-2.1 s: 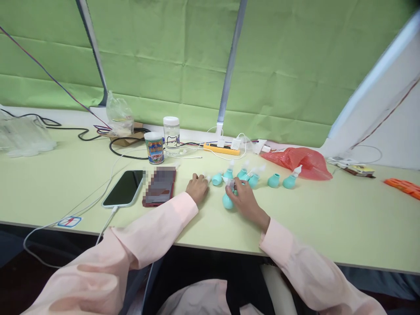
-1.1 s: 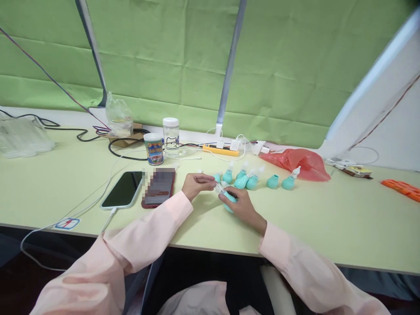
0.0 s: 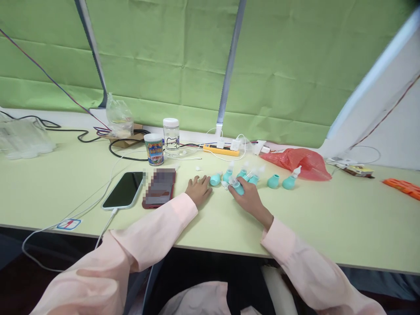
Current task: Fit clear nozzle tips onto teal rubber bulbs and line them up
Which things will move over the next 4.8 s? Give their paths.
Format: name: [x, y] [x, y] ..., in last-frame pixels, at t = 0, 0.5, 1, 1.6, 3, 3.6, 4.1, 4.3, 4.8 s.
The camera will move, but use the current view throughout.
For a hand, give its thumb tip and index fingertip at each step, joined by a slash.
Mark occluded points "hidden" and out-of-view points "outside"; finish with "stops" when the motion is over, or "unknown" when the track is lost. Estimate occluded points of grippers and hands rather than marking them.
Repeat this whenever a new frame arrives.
teal rubber bulb with nozzle: [238, 188] [237, 190] [236, 193] [235, 194] [235, 205] [264, 189] stops
clear plastic nozzle: [177, 165] [177, 165] [177, 165] [177, 165] [177, 165] [186, 179] [192, 188] [194, 191] hidden
left hand: [211, 189]/[211, 179] [209, 182]/[213, 175] [221, 191]/[225, 184] [221, 192]/[224, 185] [222, 188]/[223, 191] [185, 160]/[183, 157] [187, 166]/[190, 164] [192, 167]/[193, 166] [234, 309]/[246, 303]
right hand: [230, 186]/[233, 185] [229, 189]/[229, 187] [233, 193]/[229, 190] [233, 194]/[230, 195] [223, 201]/[225, 204] [263, 182]/[263, 180] [264, 183]/[263, 182] [263, 183]/[264, 182] [272, 178]/[278, 170]

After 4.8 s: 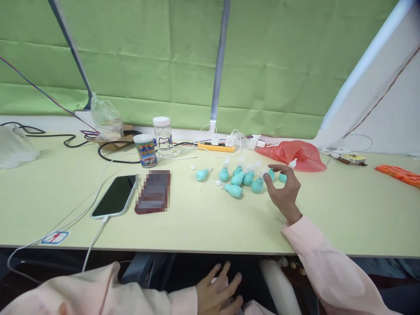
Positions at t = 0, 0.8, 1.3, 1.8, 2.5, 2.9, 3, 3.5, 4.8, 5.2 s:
clear plastic nozzle: hidden hidden [249, 292] [200, 185] [208, 189] [204, 194] stops
left hand: [233, 314]/[245, 307] [239, 312]/[239, 295] [258, 314]/[252, 291] [210, 190]/[212, 187] [216, 195]/[214, 198] [213, 198]/[215, 193] [214, 197]/[215, 192] [214, 197]/[214, 194] [210, 194]/[212, 192] [209, 192]/[212, 190]
right hand: [267, 176]/[272, 167] [267, 177]/[269, 173] [199, 195]/[195, 188] [218, 189]/[214, 188] [218, 190]/[215, 189] [212, 197]/[208, 196] [213, 193]/[209, 193] [212, 195]/[208, 193] [212, 196]/[206, 188] [212, 197]/[210, 184]

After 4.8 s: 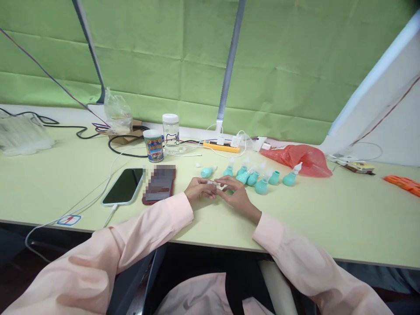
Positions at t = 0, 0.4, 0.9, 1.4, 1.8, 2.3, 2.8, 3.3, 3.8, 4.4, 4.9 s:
teal rubber bulb: [274, 179] [274, 179] [274, 179] [276, 177] [287, 152] [216, 198] [219, 203] [219, 221] [210, 185] [212, 192] [212, 195]
clear plastic nozzle: [214, 185] [214, 187] [210, 192] [208, 190] [210, 189] [212, 181] [225, 187] [224, 185] [225, 183] [223, 188] [222, 191]
left hand: [217, 189]/[219, 187] [216, 187]/[219, 185] [217, 189]/[217, 187] [216, 188]/[216, 186] [217, 188]/[215, 185] [215, 184]/[210, 180] [223, 188]/[223, 184] [223, 234]/[236, 218] [213, 187]/[217, 185] [221, 197]/[217, 192] [221, 198]/[220, 190]
right hand: [219, 190]/[214, 182] [219, 191]/[218, 178] [291, 161]/[287, 156] [275, 176]/[277, 171] [289, 157]/[298, 151] [220, 199]/[217, 189] [224, 189]/[223, 185] [228, 180]/[226, 183] [230, 181]/[229, 183] [226, 184]/[227, 190] [223, 187]/[228, 192]

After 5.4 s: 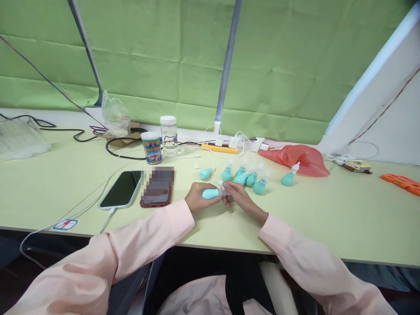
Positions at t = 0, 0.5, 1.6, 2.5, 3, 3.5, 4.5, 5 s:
teal rubber bulb: [210, 193] [215, 202] [210, 189] [212, 186] [230, 187] [227, 193] stops
clear plastic nozzle: [222, 192] hidden [221, 187] [224, 180] [229, 173] [224, 178] [224, 179] [219, 182]
small white nozzle tip: [196, 166] [196, 166] [196, 166] [196, 166] hidden hidden hidden [214, 174]
left hand: [220, 198]/[219, 193] [228, 212]/[227, 205] [223, 195]/[220, 187] [224, 192]/[218, 179] [198, 174]/[204, 163] [196, 173]/[198, 170] [203, 172]/[202, 172] [217, 176]/[214, 165]
right hand: [224, 185]/[223, 194] [221, 193]/[213, 190] [223, 183]/[220, 187] [222, 182]/[220, 182] [236, 174]/[228, 173] [230, 177]/[221, 180] [229, 178]/[223, 183] [221, 186]/[220, 185]

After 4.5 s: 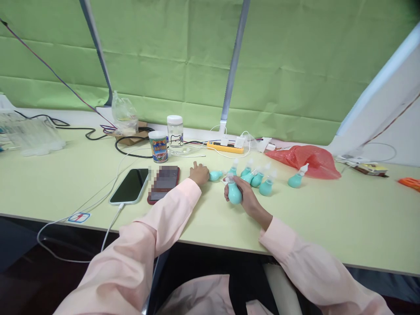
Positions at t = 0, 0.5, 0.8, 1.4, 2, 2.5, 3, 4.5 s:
teal rubber bulb: [234, 193] [234, 194] [235, 192] [234, 193] [247, 182] [295, 172] [276, 182] [279, 184]
teal rubber bulb with nozzle: [242, 190] [242, 190] [242, 190] [242, 190] [242, 190] [242, 190] [233, 187] [225, 184]
clear plastic nozzle: [230, 179] [225, 182] [224, 184] [224, 186] [234, 176] [296, 156] [284, 172] [286, 173]
small white nozzle tip: hidden [220, 174] [219, 180] [220, 183] [229, 174] [295, 149] hidden [289, 168]
left hand: [208, 171]/[207, 171] [223, 176]/[220, 164] [218, 178]/[219, 177] [220, 180]/[220, 181] [219, 172]/[224, 176] [227, 191]/[234, 183] [229, 185]/[231, 179] [219, 172]/[217, 166]
right hand: [235, 178]/[229, 183] [227, 186]/[226, 184] [226, 191]/[224, 184] [225, 191]/[223, 183] [238, 182]/[236, 177] [297, 160]/[298, 158] [280, 173]/[288, 168] [226, 196]/[221, 197]

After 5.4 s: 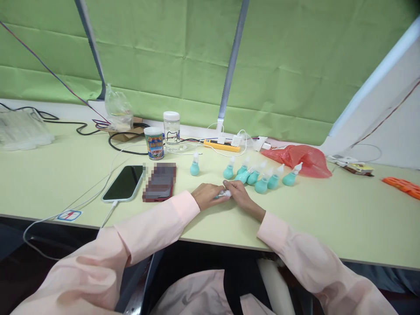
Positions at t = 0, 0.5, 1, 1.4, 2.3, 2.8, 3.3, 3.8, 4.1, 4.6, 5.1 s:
teal rubber bulb with nozzle: [222, 193] [219, 187] [227, 188] [226, 194] [234, 187] [235, 186] [233, 188] [241, 185] [248, 182] [238, 188] [234, 194]
left hand: [228, 199]/[223, 197] [224, 188]/[223, 187] [228, 188]/[225, 186] [226, 179]/[218, 179] [221, 177]/[221, 178] [223, 178]/[222, 179] [222, 178]/[221, 180] [222, 184]/[216, 184] [218, 187]/[217, 187] [214, 182]/[218, 184] [227, 185]/[216, 198]
right hand: [225, 181]/[231, 193] [227, 182]/[231, 191] [229, 188]/[231, 185] [226, 195]/[228, 189] [230, 191]/[231, 184] [230, 191]/[232, 184] [229, 193]/[230, 185] [241, 182]/[238, 185] [247, 176]/[246, 181] [236, 186]/[234, 188] [226, 199]/[226, 196]

